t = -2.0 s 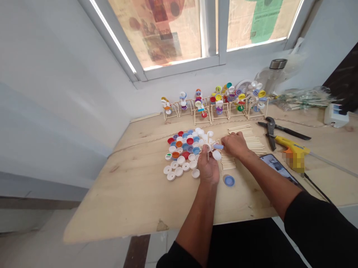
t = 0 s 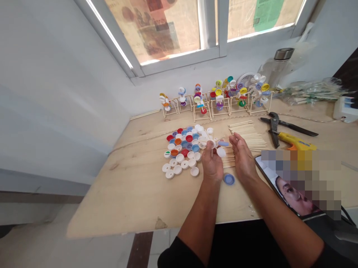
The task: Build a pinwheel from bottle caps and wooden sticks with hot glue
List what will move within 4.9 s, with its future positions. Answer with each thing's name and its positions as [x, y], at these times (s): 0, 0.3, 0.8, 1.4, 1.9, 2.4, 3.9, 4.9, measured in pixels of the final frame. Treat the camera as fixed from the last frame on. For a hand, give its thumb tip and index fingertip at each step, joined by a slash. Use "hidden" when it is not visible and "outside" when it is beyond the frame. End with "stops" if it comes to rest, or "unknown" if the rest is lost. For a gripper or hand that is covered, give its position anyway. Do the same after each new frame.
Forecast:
bottle-cap pinwheel with wooden spokes: [211, 144] [211, 144] [210, 145] [210, 148] [213, 149] [212, 149] [202, 177] [198, 182]
periwinkle blue bottle cap: [229, 179] [229, 179] [229, 179] [229, 179] [229, 179] [229, 179] [230, 179] [222, 179]
left hand: [209, 142]/[213, 142] [209, 141]/[212, 142] [207, 143]/[210, 144] [207, 146]/[210, 146] [210, 147]/[214, 146] [211, 147]/[213, 147] [200, 176]/[202, 175] [198, 187]/[197, 180]
right hand: [240, 141]/[235, 134] [240, 139]/[234, 133] [243, 142]/[235, 135] [244, 144]/[236, 136] [242, 146]/[235, 137] [243, 147]/[235, 138] [230, 183]/[227, 174] [224, 183]/[220, 176]

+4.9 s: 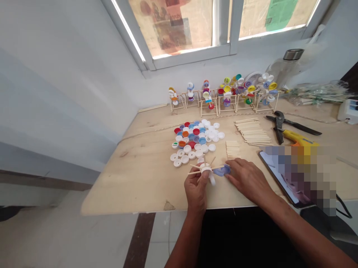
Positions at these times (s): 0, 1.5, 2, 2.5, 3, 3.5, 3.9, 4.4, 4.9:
bottle-cap pinwheel with wooden spokes: [205, 169] [220, 173] [223, 172] [225, 173] [226, 173] [225, 171] [223, 174] [223, 176] [221, 169]
periwinkle blue bottle cap: [226, 170] [237, 171] [240, 173] [240, 173] [242, 174] [240, 172] [238, 171] [234, 177] [231, 172]
left hand: [206, 172]/[204, 167] [220, 169]/[219, 167] [224, 167]/[225, 174] [225, 167]/[227, 176] [226, 168]/[228, 177] [225, 167]/[224, 172] [227, 175]/[223, 169] [227, 179]/[223, 169] [220, 174]/[218, 169]
right hand: [229, 173]/[225, 166] [243, 181]/[237, 168] [242, 179]/[237, 173] [241, 178]/[238, 175] [241, 180]/[238, 177] [243, 180]/[237, 171] [241, 178]/[237, 165] [232, 174]/[230, 177] [227, 167]/[226, 171]

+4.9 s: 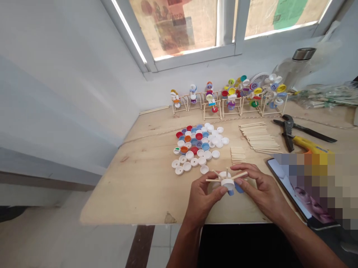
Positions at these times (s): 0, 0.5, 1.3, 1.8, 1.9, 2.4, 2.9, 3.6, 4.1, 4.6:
bottle-cap pinwheel with wooden spokes: [227, 182] [212, 172] [196, 162] [212, 168] [214, 169] [221, 173] [225, 176] [229, 183] [227, 178] [227, 175]
periwinkle blue bottle cap: [239, 187] [225, 172] [208, 156] [226, 162] [228, 164] [237, 173] [241, 181] [240, 202] [234, 196] [230, 192]
left hand: [226, 189]/[224, 182] [213, 176]/[209, 172] [196, 163]/[192, 161] [215, 170]/[209, 167] [217, 171]/[210, 168] [223, 175]/[215, 171] [226, 178]/[218, 170] [233, 189]/[229, 180] [227, 188]/[222, 181] [228, 184]/[224, 172]
right hand: [234, 180]/[233, 184] [232, 157]/[228, 157] [217, 143]/[216, 138] [232, 180]/[226, 173] [233, 180]/[227, 174] [248, 182]/[244, 172] [245, 180]/[242, 167] [235, 188]/[233, 180] [232, 182]/[232, 177] [233, 179]/[232, 171]

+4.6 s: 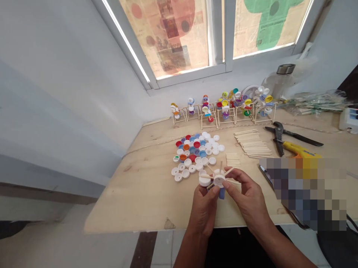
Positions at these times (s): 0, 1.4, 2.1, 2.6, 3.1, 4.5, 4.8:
bottle-cap pinwheel with wooden spokes: [219, 179] [217, 186] [213, 183] [209, 181] [196, 180] [189, 176] [189, 177]
periwinkle blue bottle cap: [222, 194] [202, 189] [198, 187] [195, 182] [185, 183] [179, 181] [179, 183]
left hand: [218, 186]/[217, 176] [217, 191]/[217, 181] [212, 187]/[213, 178] [207, 183]/[208, 176] [193, 180]/[193, 175] [186, 177]/[186, 175] [187, 178]/[186, 176]
right hand: [224, 182]/[225, 175] [220, 188]/[220, 179] [216, 186]/[217, 178] [218, 178]/[217, 173] [217, 163]/[213, 162] [220, 159]/[217, 160] [221, 165]/[216, 168]

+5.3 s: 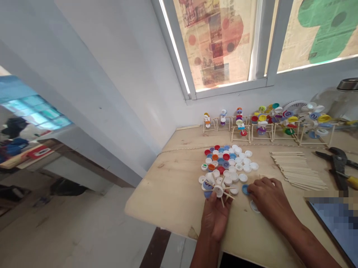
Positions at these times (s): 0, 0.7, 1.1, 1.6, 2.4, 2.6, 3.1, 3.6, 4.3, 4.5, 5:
bottle-cap pinwheel with wooden spokes: [218, 191] [215, 192] [217, 192] [217, 193] [188, 191] [187, 184] [193, 181] [195, 185] [217, 199] [236, 211] [255, 225]
periwinkle blue bottle cap: [208, 194] [205, 195] [206, 194] [206, 195] [177, 198] [177, 193] [183, 189] [184, 192] [202, 202] [220, 210] [236, 222]
left hand: [216, 192]/[215, 190] [212, 192]/[213, 190] [214, 192]/[214, 189] [215, 193]/[215, 191] [186, 193]/[187, 192] [184, 186]/[185, 184] [192, 182]/[192, 182] [193, 185]/[193, 183] [214, 199]/[211, 193] [234, 210]/[230, 199] [254, 226]/[252, 213]
right hand: [255, 192]/[252, 197] [238, 176]/[236, 177] [238, 173]/[236, 173] [243, 185]/[240, 182] [222, 180]/[222, 177] [221, 184]/[222, 182] [220, 178]/[220, 176] [214, 176]/[212, 174] [239, 207]/[234, 197] [253, 225]/[247, 204] [262, 232]/[258, 218]

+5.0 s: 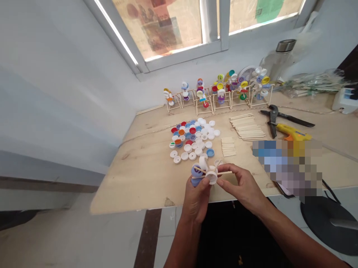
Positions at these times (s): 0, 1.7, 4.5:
bottle-cap pinwheel with wooden spokes: [211, 177] [208, 166] hidden
periwinkle blue bottle cap: [196, 181] [196, 170] hidden
black smartphone: [276, 168] [310, 159] [355, 141]
left hand: [209, 179]/[210, 170] [205, 165]/[204, 163] unknown
right hand: [216, 180]/[215, 172] [308, 171]/[318, 150] [355, 152]/outside

